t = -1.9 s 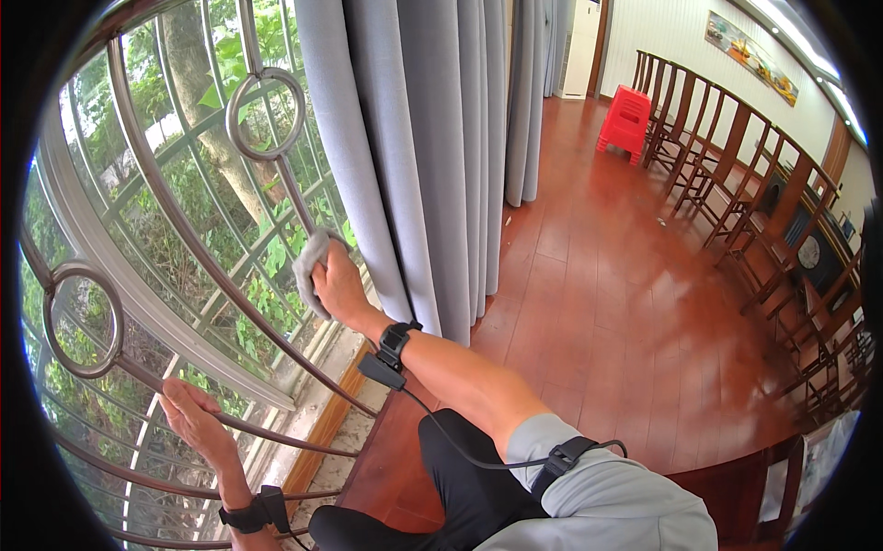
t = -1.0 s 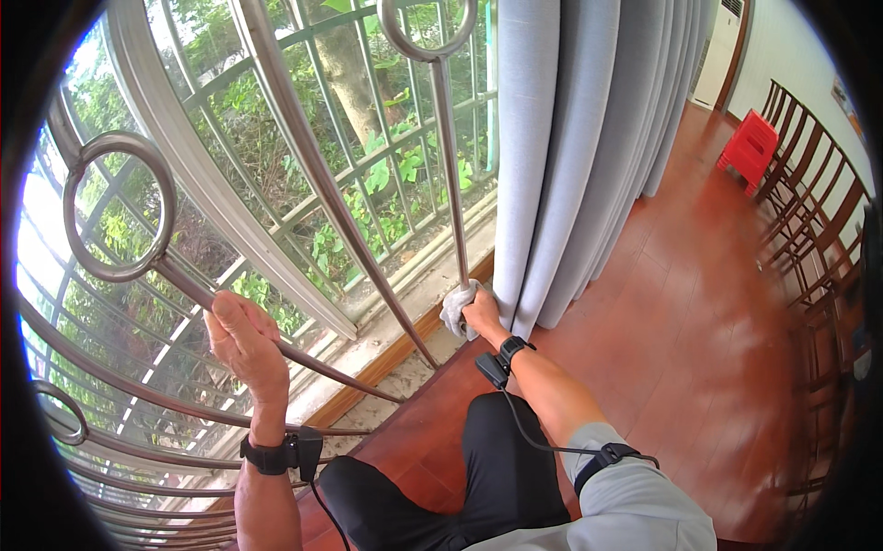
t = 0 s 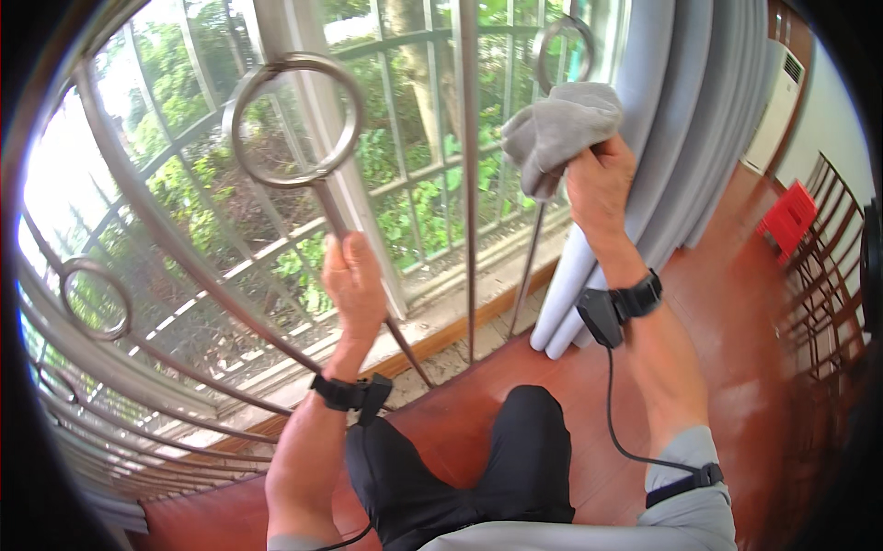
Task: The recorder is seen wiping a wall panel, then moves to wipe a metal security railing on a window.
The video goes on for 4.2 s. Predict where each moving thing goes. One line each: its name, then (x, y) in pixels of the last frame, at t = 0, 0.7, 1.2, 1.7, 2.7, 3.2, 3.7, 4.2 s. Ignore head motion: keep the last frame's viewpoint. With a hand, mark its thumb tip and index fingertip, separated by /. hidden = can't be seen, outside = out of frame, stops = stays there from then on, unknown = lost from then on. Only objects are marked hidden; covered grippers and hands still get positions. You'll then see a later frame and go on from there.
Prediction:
gray cleaning cloth: (556, 134) (258, 62) (348, 120) (355, 129) (392, 210) (298, 162) (375, 262) (390, 324)
left hand: (353, 234)/(363, 251) (382, 229)/(388, 251) (383, 234)/(388, 249) (393, 238)/(394, 243) (183, 234)/(228, 235) (183, 231)/(229, 233) (180, 234)/(226, 232) (170, 237)/(215, 228)
right hand: (564, 128)/(561, 114) (256, 7)/(295, 5) (358, 74)/(364, 63) (360, 80)/(362, 78) (397, 184)/(384, 161) (309, 187)/(292, 150) (380, 245)/(373, 215) (389, 321)/(389, 304)

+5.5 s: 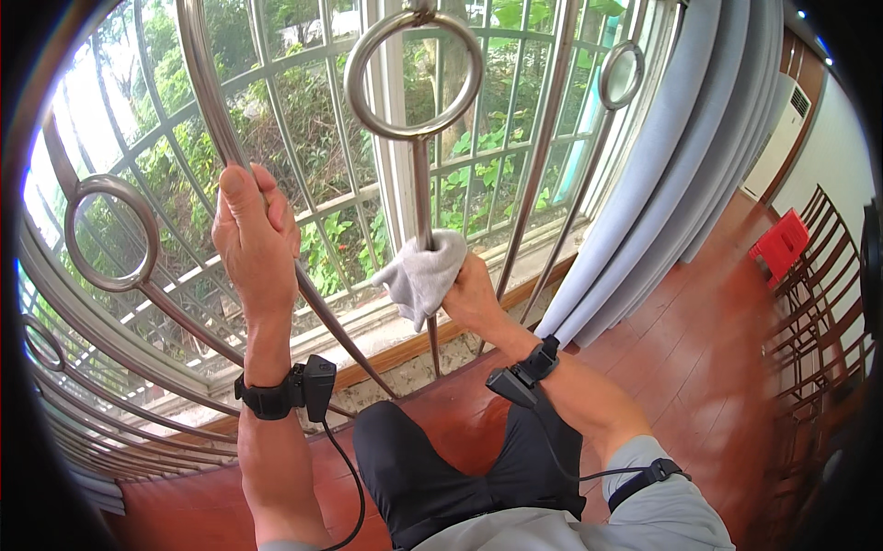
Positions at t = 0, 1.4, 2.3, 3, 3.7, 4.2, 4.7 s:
gray cleaning cloth: (422, 274) (216, 142) (324, 320) (367, 378) (454, 324) (428, 322) (435, 363)
left hand: (226, 170)/(272, 182) (263, 243)/(302, 234) (261, 213)/(305, 227) (263, 217)/(299, 229) (256, 218)/(290, 232) (253, 213)/(285, 227) (250, 219)/(287, 230)
right hand: (421, 271)/(421, 253) (212, 103)/(224, 88) (327, 322)/(313, 306) (358, 369)/(358, 371) (453, 333)/(444, 318) (428, 320)/(426, 308) (432, 358)/(429, 357)

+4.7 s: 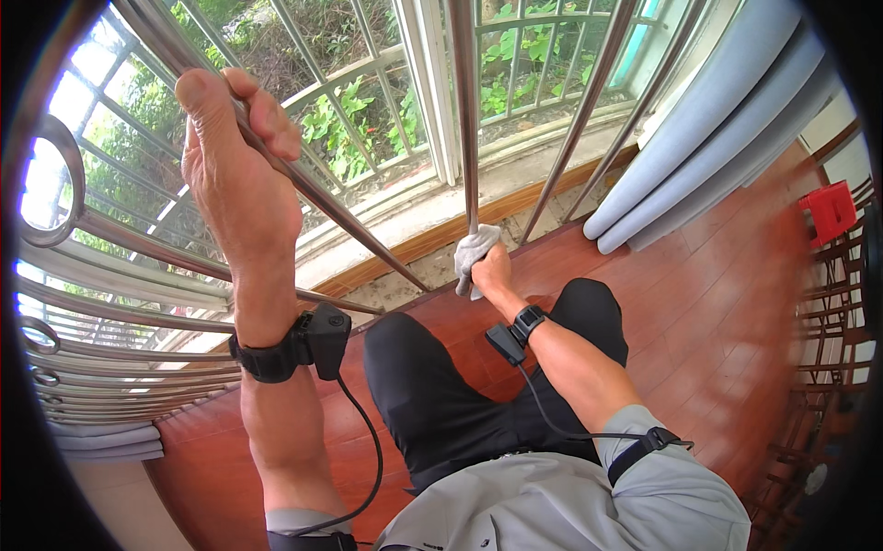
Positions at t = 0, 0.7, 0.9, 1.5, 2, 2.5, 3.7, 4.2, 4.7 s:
gray cleaning cloth: (473, 253) (426, 287) (470, 267) (541, 188) (529, 232) (590, 193) (578, 81) (581, 137) (281, 152)
left hand: (182, 84)/(250, 88) (174, 99)/(246, 99) (183, 97)/(243, 104) (182, 87)/(238, 93) (180, 97)/(236, 100) (189, 99)/(241, 107) (219, 89)/(269, 106) (225, 86)/(278, 100) (184, 134)/(268, 81)
right hand: (470, 247)/(466, 246) (427, 284)/(415, 280) (479, 256)/(469, 250) (540, 188)/(538, 184) (534, 224)/(529, 221) (595, 192)/(590, 181) (594, 71)/(591, 53) (589, 124)/(587, 106) (271, 131)/(257, 62)

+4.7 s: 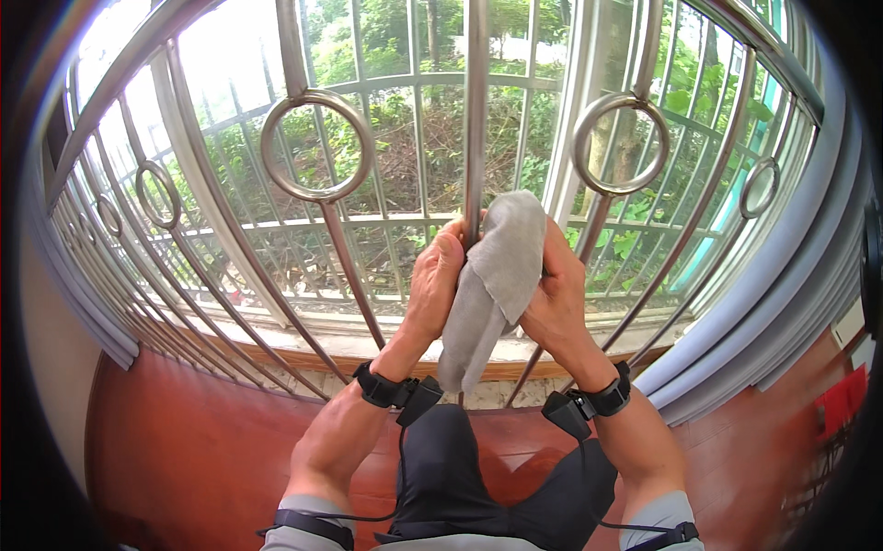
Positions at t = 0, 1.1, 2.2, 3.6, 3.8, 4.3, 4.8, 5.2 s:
gray cleaning cloth: (494, 280) (425, 312) (323, 262) (407, 390) (407, 386) (378, 311) (281, 185) (328, 38)
left hand: (443, 229)/(480, 222) (398, 306)/(398, 279) (259, 239)/(306, 215) (420, 392)/(421, 391) (421, 388)/(422, 386) (389, 303)/(377, 292) (225, 164)/(254, 151) outside/(320, 13)
right hand: (496, 267)/(502, 225) (481, 205)/(490, 176) (461, 189)/(460, 192) (471, 190)/(469, 186) (468, 196)/(470, 188) (459, 189)/(461, 192) stops

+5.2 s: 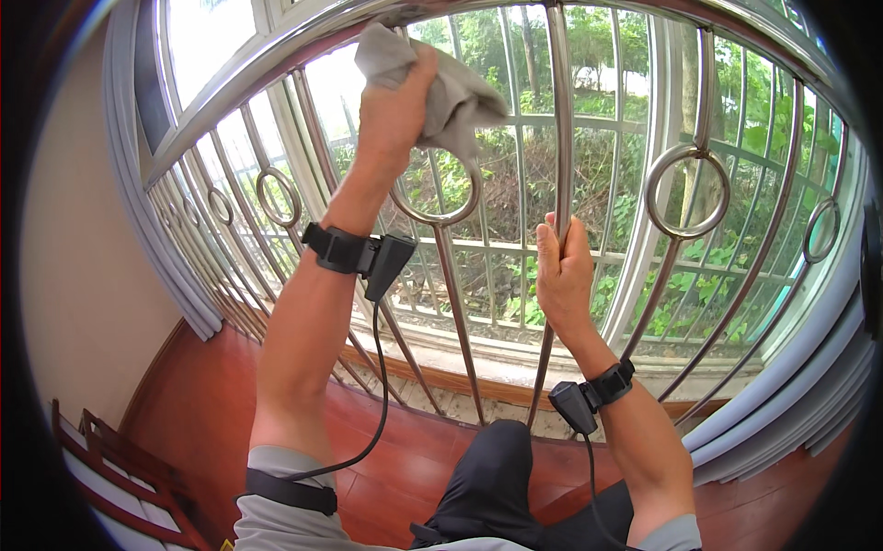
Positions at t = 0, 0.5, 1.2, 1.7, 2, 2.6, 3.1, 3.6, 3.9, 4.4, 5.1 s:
gray cleaning cloth: (435, 90) (378, 123) (334, 139) (374, 265) (394, 311) (423, 376) (428, 389) (390, 312) (377, 269) (374, 265) (360, 314)
left hand: (417, 50)/(425, 65) (374, 98)/(373, 102) (324, 108)/(328, 110) (374, 245)/(367, 238) (398, 298)/(389, 291) (436, 368)/(428, 364) (437, 386)/(431, 381) (393, 300)/(384, 288) (374, 243)/(367, 241) (377, 242)/(375, 245) (367, 304)/(366, 301)
right hand: (544, 227)/(548, 235) (546, 229)/(549, 230) (548, 227)/(548, 228) (549, 224)/(551, 224) (554, 224)/(553, 227) (558, 223)/(557, 221) (556, 228)/(555, 230) (554, 235)/(551, 236) (553, 237)/(550, 241) (555, 234)/(549, 230) (588, 228)/(586, 217)

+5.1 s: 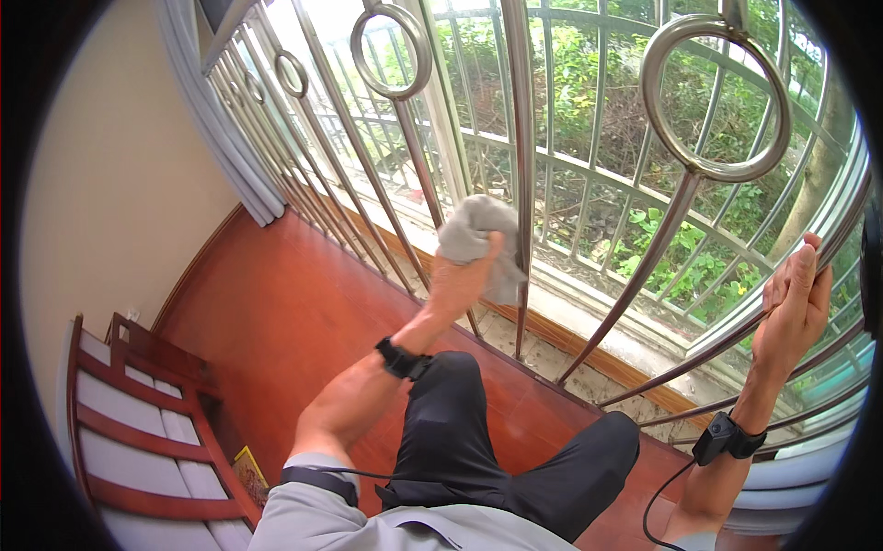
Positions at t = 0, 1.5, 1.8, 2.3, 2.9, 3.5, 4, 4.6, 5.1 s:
gray cleaning cloth: (483, 244) (449, 220) (459, 270) (470, 311) (454, 252) (343, 92) outside (346, 81) (390, 46)
left hand: (499, 233)/(494, 227) (465, 211)/(464, 211) (473, 264)/(468, 255) (481, 315)/(482, 308) (463, 252)/(463, 241) (310, 62)/(343, 57) outside (349, 36)/(349, 49) (383, 3)/(388, 0)
right hand: (806, 251)/(800, 232) (506, 160)/(523, 166) (515, 153)/(526, 167) (521, 158)/(526, 176) (512, 167)/(520, 187) (506, 165)/(518, 190) (507, 167)/(518, 187) (508, 165)/(521, 189) (519, 157)/(524, 175)

